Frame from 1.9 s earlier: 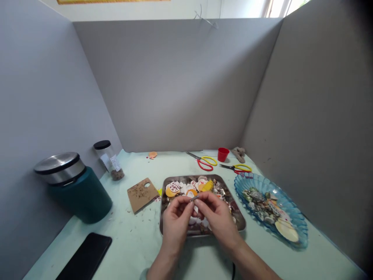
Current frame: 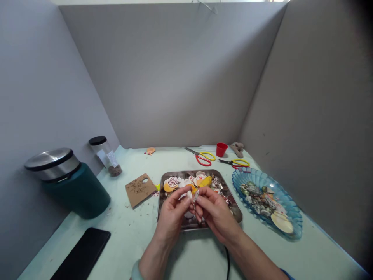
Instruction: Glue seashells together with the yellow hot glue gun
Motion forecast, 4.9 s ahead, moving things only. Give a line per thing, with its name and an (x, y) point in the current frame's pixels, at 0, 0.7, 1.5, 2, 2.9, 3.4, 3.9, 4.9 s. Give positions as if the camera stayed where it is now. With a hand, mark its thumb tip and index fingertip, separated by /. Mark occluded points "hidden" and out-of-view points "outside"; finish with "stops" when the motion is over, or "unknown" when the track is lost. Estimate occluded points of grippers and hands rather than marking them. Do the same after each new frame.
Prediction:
left hand: (192, 199)/(191, 188) (193, 200)/(192, 192) (194, 200)/(191, 190) (193, 202)/(194, 194) (193, 201)/(195, 195) (193, 201)/(195, 195) stops

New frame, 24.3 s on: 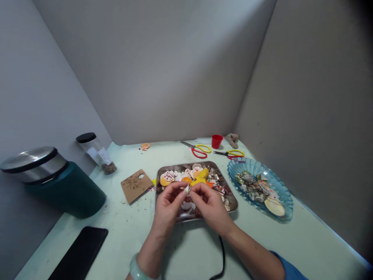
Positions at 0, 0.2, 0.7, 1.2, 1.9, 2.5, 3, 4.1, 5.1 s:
right hand: (190, 192)/(192, 197) (189, 193)/(193, 199) (188, 190)/(193, 198) (190, 188)/(192, 196) (189, 190)/(192, 198) (189, 189)/(192, 196) (189, 190)/(193, 197) (191, 188)/(192, 192) (196, 185)/(195, 182)

